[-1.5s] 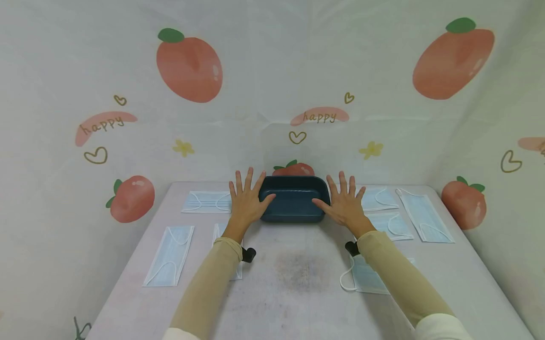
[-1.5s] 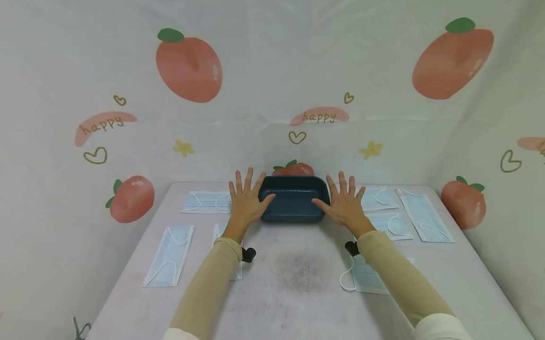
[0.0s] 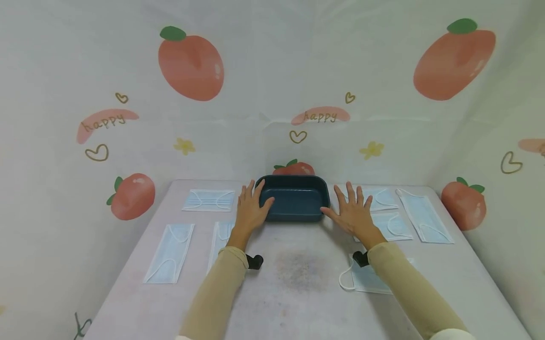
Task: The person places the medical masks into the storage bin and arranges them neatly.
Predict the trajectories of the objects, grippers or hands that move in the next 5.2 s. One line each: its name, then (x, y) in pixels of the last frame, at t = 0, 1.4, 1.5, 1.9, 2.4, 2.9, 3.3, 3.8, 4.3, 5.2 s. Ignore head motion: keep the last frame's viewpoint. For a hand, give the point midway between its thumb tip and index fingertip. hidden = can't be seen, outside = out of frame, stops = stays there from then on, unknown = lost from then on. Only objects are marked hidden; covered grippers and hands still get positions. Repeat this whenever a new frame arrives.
light blue medical mask: (380, 277) (380, 277) (380, 277) (380, 277) (380, 277) (380, 277) (383, 272) (382, 271) (381, 272) (381, 260)
left hand: (265, 189) (253, 192) stops
right hand: (328, 197) (365, 213) (369, 214) (384, 223) (403, 237) (407, 257) (404, 267) (406, 271) (406, 263) (410, 254)

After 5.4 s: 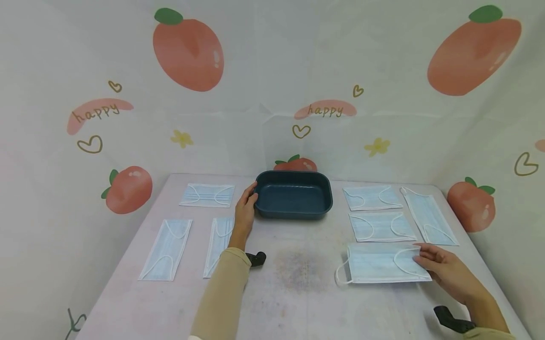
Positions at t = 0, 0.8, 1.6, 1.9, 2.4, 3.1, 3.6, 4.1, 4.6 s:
light blue medical mask: (387, 263) hidden hidden (364, 204) (353, 195) (340, 185) (326, 179) (312, 180) (302, 182)

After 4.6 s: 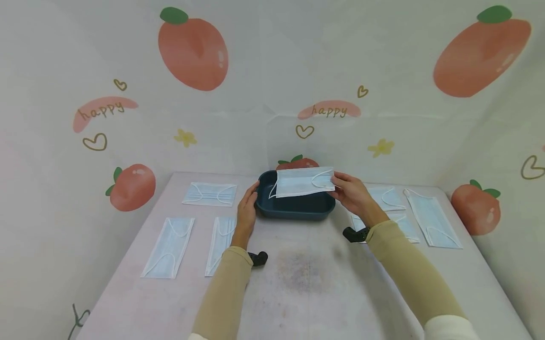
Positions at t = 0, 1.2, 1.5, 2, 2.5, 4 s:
light blue medical mask: (305, 182) (286, 190) (285, 193) (288, 197) stops
right hand: (332, 174) (307, 181) (305, 183) (303, 185) (296, 189) (323, 201)

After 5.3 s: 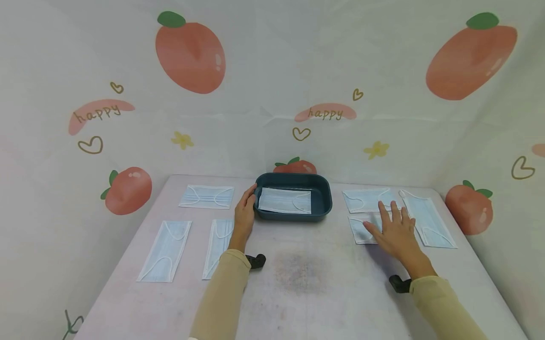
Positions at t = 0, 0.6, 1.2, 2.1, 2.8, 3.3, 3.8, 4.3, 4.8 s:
light blue medical mask: (376, 229) (379, 229) (378, 230) (373, 231) (369, 230) (369, 224) (366, 215) (357, 203) (343, 191)
right hand: (372, 214) (381, 223) (389, 226) (394, 223) (393, 221) (394, 214) (393, 206) (384, 195) (372, 183)

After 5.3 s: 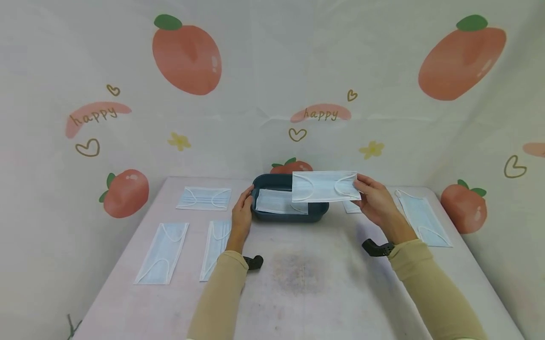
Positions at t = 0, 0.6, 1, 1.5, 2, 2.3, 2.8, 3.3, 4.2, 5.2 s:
light blue medical mask: (325, 186) (305, 186) (294, 189) (286, 192) (281, 194) (280, 195) (281, 197) (281, 201) stops
right hand: (353, 177) (331, 175) (318, 177) (309, 181) (302, 182) (301, 183) (296, 184) (289, 186) (298, 192) (333, 187)

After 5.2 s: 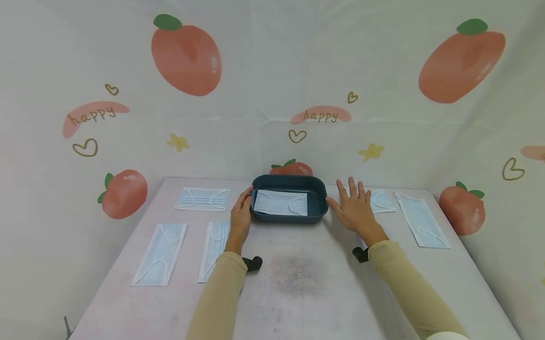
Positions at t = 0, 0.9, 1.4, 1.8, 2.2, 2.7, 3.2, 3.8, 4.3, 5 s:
light blue medical mask: (376, 201) (376, 201) (376, 201) (366, 201) (365, 202) (367, 205) (365, 207) (365, 207) (367, 201) (367, 184)
right hand: (333, 190) (361, 194) (372, 197) (375, 200) (376, 201) (378, 203) (389, 201) (389, 202) (396, 192) (397, 176)

